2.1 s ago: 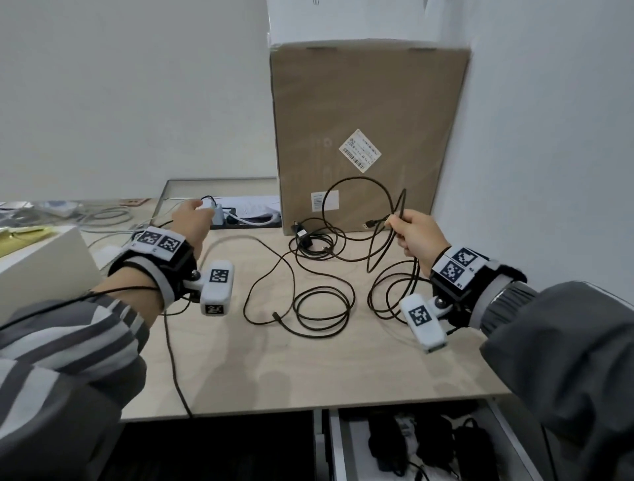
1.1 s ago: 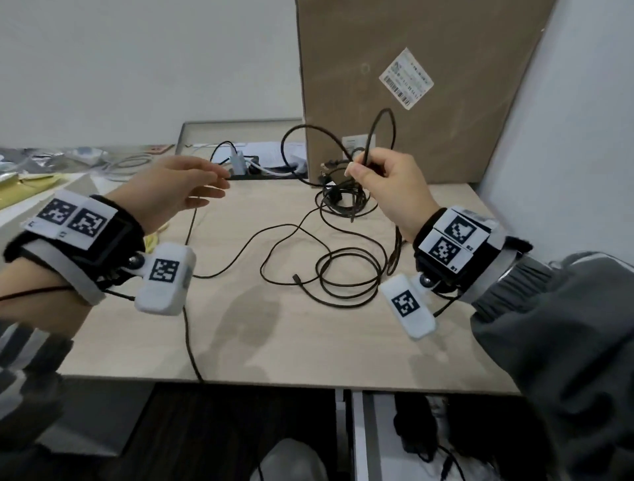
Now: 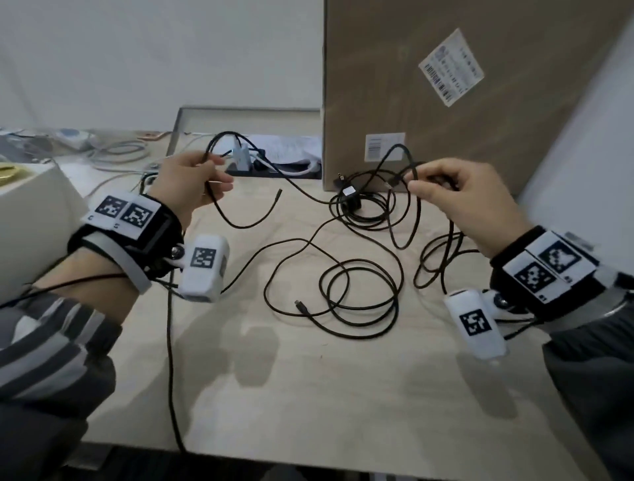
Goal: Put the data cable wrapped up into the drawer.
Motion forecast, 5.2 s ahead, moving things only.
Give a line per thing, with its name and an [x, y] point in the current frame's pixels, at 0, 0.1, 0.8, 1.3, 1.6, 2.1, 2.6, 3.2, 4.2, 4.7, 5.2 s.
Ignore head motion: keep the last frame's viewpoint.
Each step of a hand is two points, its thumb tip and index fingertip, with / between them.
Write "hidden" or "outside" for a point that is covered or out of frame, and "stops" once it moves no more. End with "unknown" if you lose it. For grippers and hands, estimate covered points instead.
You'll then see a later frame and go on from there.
long black USB data cable: [396, 203] [407, 220] [538, 240] [474, 282] [394, 303] [421, 274] [440, 319] [487, 321] [503, 340] [514, 328] [507, 321]
left hand: [209, 164]/[223, 163] [185, 165]/[198, 165] [285, 187]/[268, 167] [478, 208]/[494, 232] [374, 219]/[392, 235] [405, 236]/[414, 247] [295, 58]/[323, 89] outside [565, 158]/[556, 179] outside/[597, 117] [609, 79]/outside
right hand: [410, 182]/[405, 177] [446, 177]/[439, 170] outside/[625, 60] [543, 145]/[546, 78] [515, 281]/[498, 256] [440, 195]/[451, 180] [580, 198]/[592, 197] [632, 23]/outside [597, 128]/[565, 74] [590, 131]/[542, 122] [537, 145]/[532, 128]

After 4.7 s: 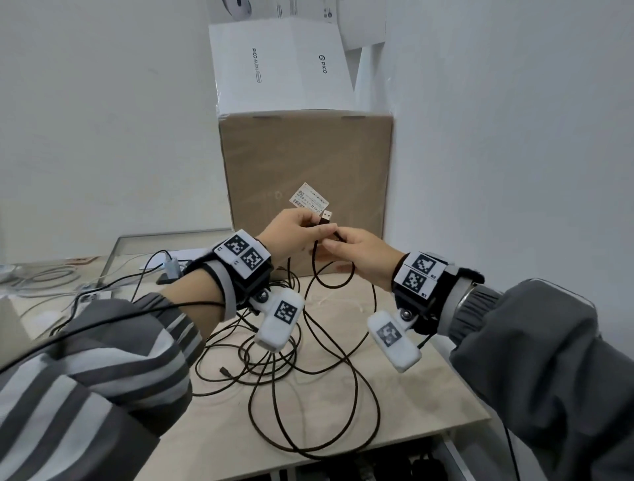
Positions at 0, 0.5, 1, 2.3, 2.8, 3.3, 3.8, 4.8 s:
long black USB data cable: [322, 332] [323, 331] [326, 328] [345, 336] [281, 302] [283, 306] [290, 269] [345, 279]
left hand: [337, 225]/[323, 236] [327, 222]/[342, 221] [342, 227]/[357, 214] [344, 250]/[343, 267] [277, 204]/[265, 206] [283, 229]/[280, 240] [280, 187]/[278, 206] [346, 222]/[348, 231]
right hand: [324, 241]/[312, 238] [309, 248]/[315, 239] [314, 259]/[322, 242] [371, 265]/[364, 255] [287, 224]/[283, 224] [293, 235]/[285, 239] [296, 207]/[291, 212] [363, 236]/[360, 239]

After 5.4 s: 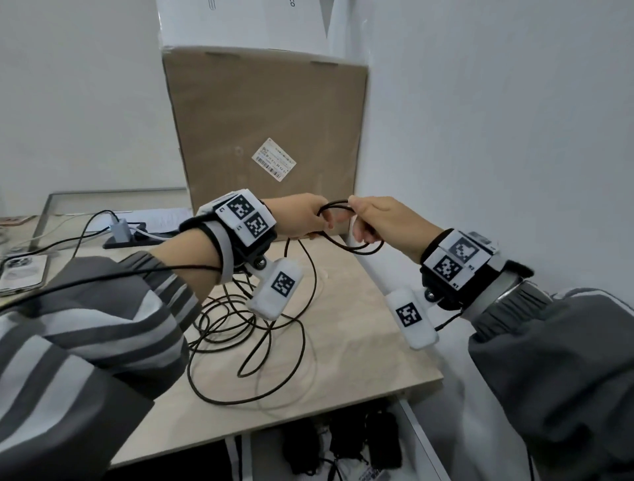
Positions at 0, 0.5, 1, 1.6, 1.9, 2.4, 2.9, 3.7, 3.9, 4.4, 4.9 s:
long black USB data cable: [322, 248] [345, 235] [322, 261] [324, 261] [324, 253] [317, 255] [326, 266] [329, 266] [327, 265] [329, 260] [330, 259]
left hand: [327, 222]/[331, 227] [335, 196]/[345, 218] [320, 224]/[327, 233] [334, 228]/[319, 236] [326, 212]/[325, 224] [315, 206]/[313, 226] [333, 215]/[324, 236] [338, 229]/[331, 246] [327, 232]/[326, 248] [325, 241]/[322, 250] [319, 268]/[315, 258]
right hand: [351, 197]/[338, 220] [383, 198]/[363, 198] [344, 223]/[355, 201] [349, 226]/[349, 231] [354, 225]/[345, 233] [348, 249]/[334, 258] [337, 226]/[339, 240] [348, 233]/[345, 244] [351, 235]/[346, 244] [350, 231]/[342, 239] [355, 235]/[348, 243]

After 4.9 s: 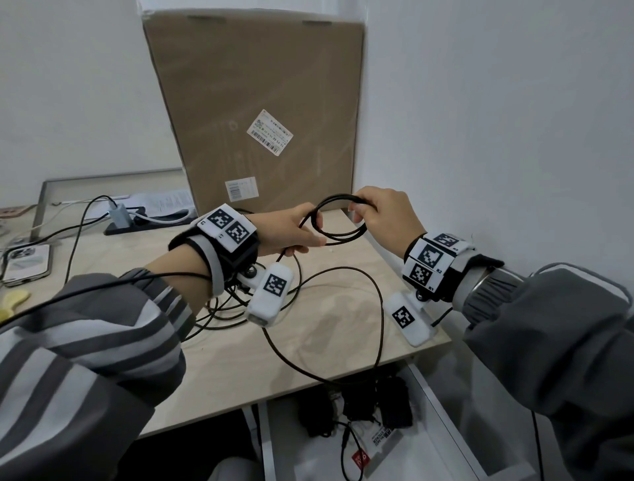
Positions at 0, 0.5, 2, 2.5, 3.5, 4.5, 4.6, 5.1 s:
long black USB data cable: [335, 230] [340, 231] [328, 233] [343, 212] [339, 229] [347, 199] stops
left hand: [324, 240]/[320, 230] [322, 230]/[322, 223] [322, 193]/[325, 205] [331, 178]/[340, 195] [352, 174]/[350, 198] [333, 222]/[331, 217] [327, 225]/[326, 223] [319, 182]/[328, 187]
right hand: [359, 204]/[352, 212] [365, 206]/[355, 214] [354, 197]/[335, 201] [367, 165]/[362, 193] [350, 169]/[352, 196] [380, 150]/[390, 182] [385, 151]/[396, 181] [387, 163]/[382, 196]

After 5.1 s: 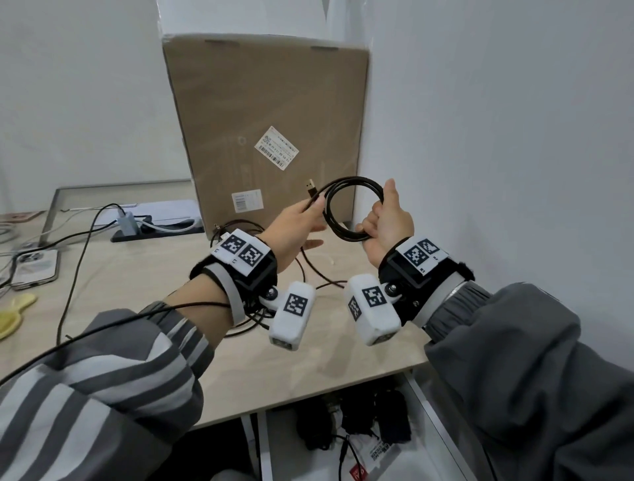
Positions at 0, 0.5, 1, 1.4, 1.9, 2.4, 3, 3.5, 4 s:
long black USB data cable: [350, 211] [340, 232] [344, 222] [325, 244] [347, 233] [342, 253] [331, 262] [338, 227] [336, 211]
left hand: [324, 197]/[332, 202] [334, 206]/[336, 217] [325, 191]/[341, 213] [331, 209]/[324, 229] [339, 204]/[343, 227] [353, 207]/[345, 230] [348, 219]/[338, 241] [328, 229]/[320, 231] [314, 209]/[333, 231]
right hand: [388, 182]/[383, 213] [351, 181]/[345, 223] [365, 166]/[373, 202] [367, 173]/[366, 180] [374, 175]/[370, 215] [345, 186]/[358, 224] [336, 196]/[351, 226] [366, 208]/[372, 220] [361, 216]/[367, 225]

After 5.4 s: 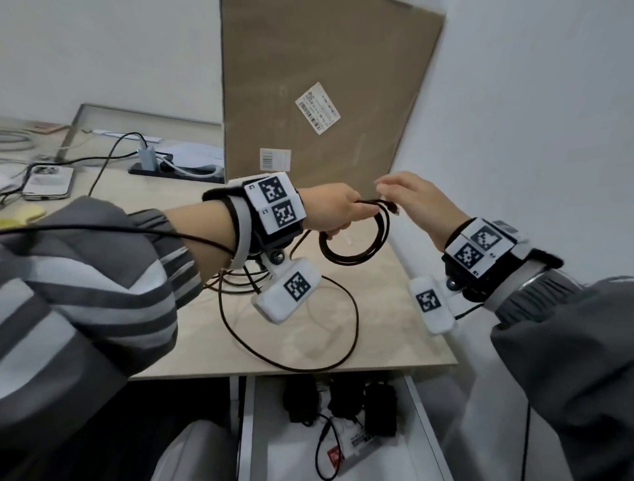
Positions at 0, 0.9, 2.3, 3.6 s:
long black USB data cable: [354, 236] [371, 242] [352, 196] [308, 176]
left hand: [376, 206]/[354, 222] [398, 192]/[380, 220] [351, 170]/[342, 189] [302, 159]/[301, 173]
right hand: [379, 183]/[372, 187] [390, 171]/[383, 211] [379, 172]/[376, 189] [330, 156]/[320, 179]

